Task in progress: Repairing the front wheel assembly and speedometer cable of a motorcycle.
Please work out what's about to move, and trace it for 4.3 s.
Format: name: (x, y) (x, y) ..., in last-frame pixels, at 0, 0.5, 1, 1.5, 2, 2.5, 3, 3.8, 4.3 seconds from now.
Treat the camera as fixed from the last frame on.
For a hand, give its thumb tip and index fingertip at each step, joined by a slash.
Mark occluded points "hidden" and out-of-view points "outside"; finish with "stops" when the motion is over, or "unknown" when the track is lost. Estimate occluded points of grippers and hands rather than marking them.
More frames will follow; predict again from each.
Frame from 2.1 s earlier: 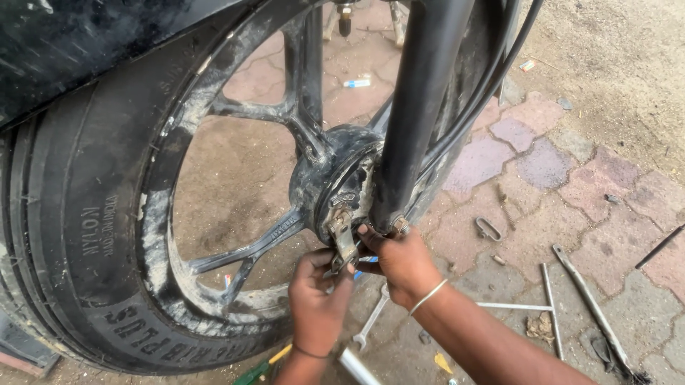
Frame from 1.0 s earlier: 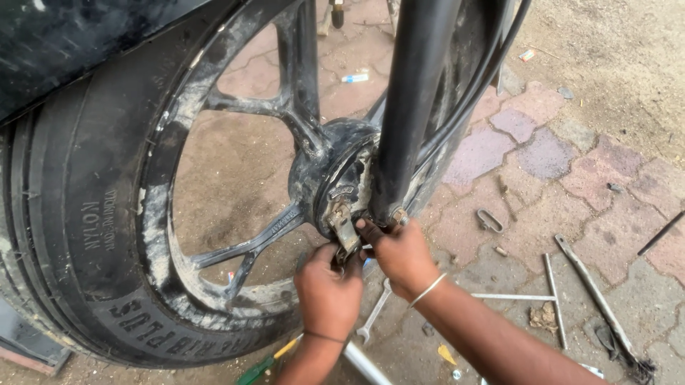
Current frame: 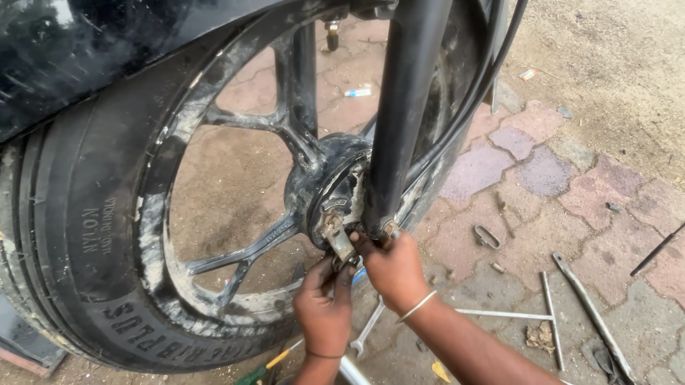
black brake cable with spring end: (468, 110) (470, 120) (460, 113) (461, 107) (461, 105) (456, 109) (436, 157) (416, 172) hidden
left hand: (348, 270)/(339, 256) (354, 269)/(345, 260) (356, 271)/(348, 264) (355, 269)/(345, 268) (352, 265)/(342, 262) (354, 265)/(344, 266) (356, 268)/(343, 267) (357, 264)/(342, 259) (355, 257)/(344, 253)
right hand: (353, 236)/(355, 238) (357, 239)/(359, 240) (357, 246)/(357, 239) (358, 245)/(355, 235) (358, 242)/(356, 234) (357, 243)/(354, 249) (436, 355)/(434, 336) outside/(449, 383) unknown

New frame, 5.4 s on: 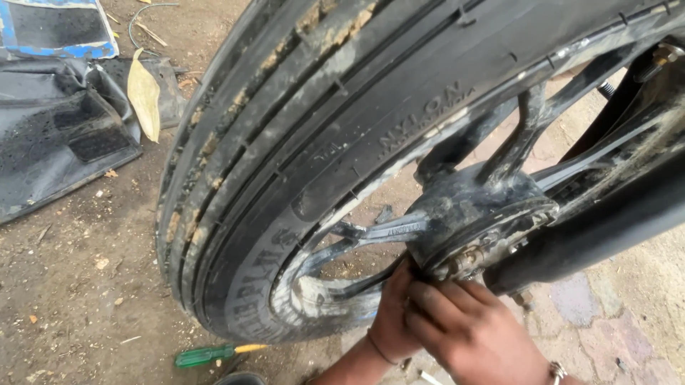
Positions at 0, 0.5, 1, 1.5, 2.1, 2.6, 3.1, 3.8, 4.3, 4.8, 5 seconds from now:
small silver adjuster nut: hidden hidden hidden hidden hidden hidden (442, 283) (454, 292) (443, 301) (443, 305) (444, 307)
metal drum brake lever arm: (467, 264) (476, 262) (480, 262) (484, 268) (461, 258) (454, 250) (457, 255) (461, 262) (456, 270) (574, 335) (554, 328)
black brake cable with spring end: hidden hidden hidden hidden hidden outside hidden hidden (657, 217) stops
left hand: (447, 297)/(446, 267) (453, 299)/(450, 265) (446, 294)/(453, 269) (466, 292)/(461, 266) (463, 295)/(457, 266) (444, 285)/(450, 267) (453, 289)/(447, 274) (450, 283)/(449, 278) (449, 310)/(448, 286) (517, 328)/(588, 286) (522, 315)/(584, 280)
right hand: (434, 336)/(418, 311) (435, 336)/(413, 300) (440, 335)/(422, 308) (446, 333)/(437, 296) (463, 323)/(460, 279) (456, 330)/(458, 303) (410, 350)/(433, 300) (415, 337)/(442, 301) (437, 332)/(461, 329) (442, 312)/(426, 302) (433, 306)/(425, 295)

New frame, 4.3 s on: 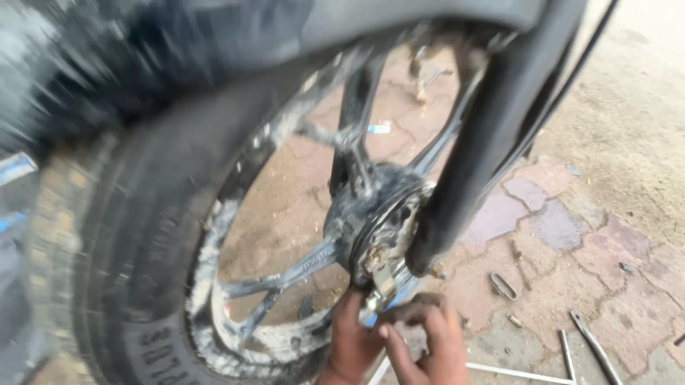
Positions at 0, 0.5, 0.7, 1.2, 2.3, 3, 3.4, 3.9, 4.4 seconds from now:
metal drum brake lever arm: (381, 274) (416, 296) (414, 295) (414, 279) (405, 277) (391, 269) (393, 266) (393, 276) (406, 288)
left hand: (387, 308)/(379, 289) (381, 309)/(404, 262) (394, 295)/(414, 255) (406, 283)/(410, 244) (392, 273)/(398, 240) (381, 269)/(394, 233) (381, 271)/(396, 232) (378, 275)/(394, 235) (377, 273)/(398, 243)
right hand: (381, 330)/(397, 318) (380, 313)/(366, 310) (370, 312)/(361, 305) (390, 311)/(370, 289) (379, 311)/(369, 297) (371, 298)/(363, 288) (372, 301)/(362, 298) (387, 294)/(381, 282) (387, 303)/(386, 290)

